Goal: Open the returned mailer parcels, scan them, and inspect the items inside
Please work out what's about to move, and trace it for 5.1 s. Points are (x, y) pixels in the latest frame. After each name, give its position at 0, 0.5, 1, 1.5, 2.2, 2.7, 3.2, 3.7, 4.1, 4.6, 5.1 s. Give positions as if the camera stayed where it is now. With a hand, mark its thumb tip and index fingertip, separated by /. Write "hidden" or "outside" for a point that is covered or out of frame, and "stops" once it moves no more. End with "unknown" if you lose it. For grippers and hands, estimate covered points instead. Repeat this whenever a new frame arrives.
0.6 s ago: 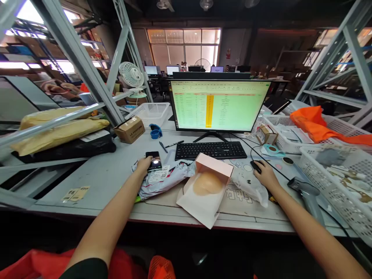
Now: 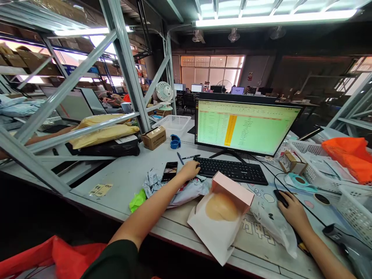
left hand: (202, 166)/(200, 163) (204, 171)/(204, 167) (206, 176)/(206, 168) (207, 176)/(206, 167) (207, 177)/(210, 169) (207, 177)/(206, 167) (206, 176)/(206, 167) (209, 176)/(206, 166) (206, 171)/(204, 166) stops
right hand: (279, 200)/(278, 192) (278, 199)/(278, 191) (283, 201)/(282, 192) (287, 196)/(290, 188) (234, 183)/(224, 184) (213, 175)/(212, 170) (213, 172)/(215, 166) (217, 172)/(218, 170) (218, 172)/(218, 170) (228, 173)/(227, 169) (217, 173)/(217, 168)

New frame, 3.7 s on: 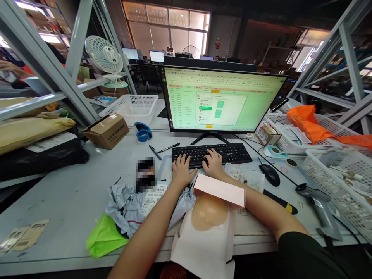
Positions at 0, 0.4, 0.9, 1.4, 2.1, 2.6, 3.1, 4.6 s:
gray barcode scanner: (320, 206) (320, 206) (320, 206) (320, 206) (320, 206) (315, 198) (321, 203) (179, 198)
left hand: (195, 168)/(189, 157) (190, 164)/(187, 157) (190, 164)/(187, 157) (191, 165)/(188, 157) (189, 163)/(185, 156) (190, 161)/(187, 155) (128, 148)/(144, 142) (159, 225)/(152, 209)
right hand: (204, 161)/(203, 158) (204, 161)/(203, 159) (214, 161)/(213, 155) (203, 162)/(202, 156) (222, 164)/(220, 160) (305, 205)/(304, 198) (318, 211)/(327, 213) (187, 215)/(190, 208)

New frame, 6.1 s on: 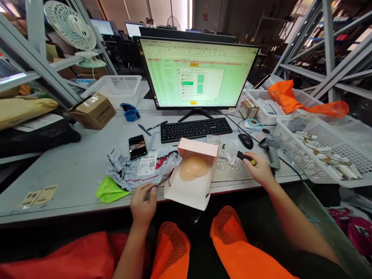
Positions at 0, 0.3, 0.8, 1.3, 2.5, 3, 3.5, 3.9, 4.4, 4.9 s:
pink cardboard box: (192, 172) (191, 173) (196, 173) (193, 175) (205, 230) stops
beige silicone pads: (194, 167) (194, 167) (188, 172) (185, 168) hidden (147, 228) (184, 220) (222, 213) (204, 196) (206, 217)
translucent printed plastic bag: (224, 147) (224, 147) (224, 147) (224, 147) (224, 147) (223, 149) (246, 158) (246, 205) (228, 198) (225, 200)
left hand: (154, 187)/(155, 184) (169, 189)/(167, 185) (176, 194)/(174, 180) (173, 194)/(172, 181) unknown
right hand: (245, 159)/(244, 154) (210, 174)/(206, 168) (190, 186)/(186, 166) (189, 171)/(187, 169) (231, 169)/(229, 172) (235, 152)/(232, 152) (254, 155)/(260, 161) (229, 194)/(232, 197) (217, 182)/(228, 191) (208, 178)/(220, 187)

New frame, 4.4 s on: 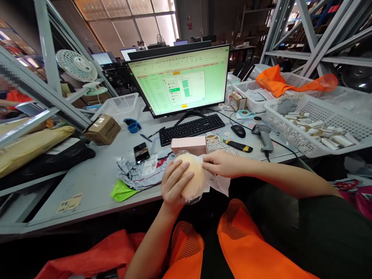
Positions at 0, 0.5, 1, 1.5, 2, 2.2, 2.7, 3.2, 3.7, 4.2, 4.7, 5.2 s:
pink cardboard box: (189, 147) (189, 147) (189, 147) (189, 147) (189, 147) (189, 147) (189, 147) (189, 147) (189, 147) (189, 147) (187, 170) (182, 177)
beige silicone pads: (191, 177) (196, 196) (198, 194) (193, 160) (188, 155) (189, 177) (211, 159) (208, 176) (186, 167) (202, 154) (193, 156) (201, 174)
translucent printed plastic bag: (214, 177) (213, 181) (215, 184) (196, 167) (192, 162) (189, 165) (206, 152) (207, 167) (186, 154) (197, 144) (189, 151) (197, 168)
left hand: (195, 190)/(194, 173) (201, 197)/(207, 193) (208, 197)/(208, 186) (188, 156)/(190, 160) (181, 158)/(182, 160) (184, 158)/(183, 151) (180, 147)/(178, 150) (196, 144)/(195, 149) (157, 136)/(158, 141) (167, 159)/(169, 155) (170, 189)/(177, 188) (151, 153)/(157, 159)
right hand: (202, 165)/(212, 171) (195, 164)/(205, 169) (194, 175)/(202, 178) (208, 161)/(201, 154) (208, 142)/(208, 145) (207, 138)/(207, 140) (221, 124)/(221, 128) (195, 145)/(198, 146) (217, 145)/(213, 139) (202, 145)/(201, 146) (199, 149)/(193, 146) (198, 161)/(196, 162)

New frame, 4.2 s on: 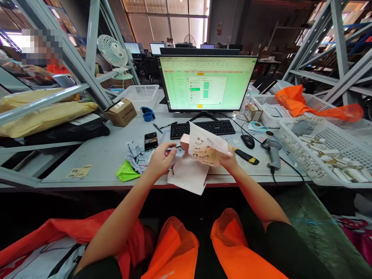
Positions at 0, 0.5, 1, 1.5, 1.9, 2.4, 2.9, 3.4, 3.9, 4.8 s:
pink cardboard box: (189, 166) (193, 166) (189, 171) (187, 164) (200, 166) (189, 167) (185, 163) (187, 161) (189, 160) (214, 164)
beige silicone pads: (209, 155) (200, 155) (204, 174) (195, 178) (196, 178) (197, 180) (194, 176) (192, 172) (193, 170) hidden
translucent printed plastic bag: (207, 145) (197, 149) (201, 168) (192, 170) (189, 161) (192, 170) (188, 174) (190, 168) (191, 166) hidden
left hand: (178, 151)/(179, 148) (173, 180)/(179, 181) (165, 142)/(169, 149) (167, 140)/(170, 146) (184, 148)/(187, 142) (188, 185)/(179, 178) (182, 182)/(176, 178) (180, 181)/(178, 176) (176, 177)/(179, 174) (190, 160)/(191, 157)
right hand: (212, 146)/(210, 147) (207, 150)/(202, 145) (203, 161)/(201, 162) (199, 180)/(197, 180) (192, 179)/(188, 173) (194, 160)/(190, 152) (182, 173)/(180, 174) (194, 175)/(189, 167) (203, 147)/(200, 145) (231, 151)/(222, 151)

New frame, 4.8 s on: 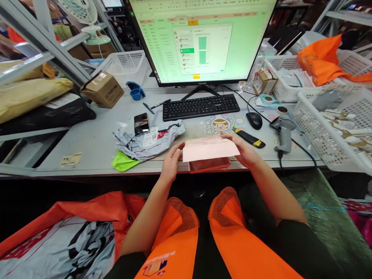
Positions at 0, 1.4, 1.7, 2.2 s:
pink cardboard box: (209, 152) (209, 162) (210, 160) (208, 156)
left hand: (182, 147)/(184, 142) (195, 186)/(191, 173) (195, 183)/(189, 171) (192, 176)/(186, 161)
right hand: (231, 136)/(220, 136) (231, 178)/(229, 165) (228, 179)/(228, 163) (227, 173)/(227, 159)

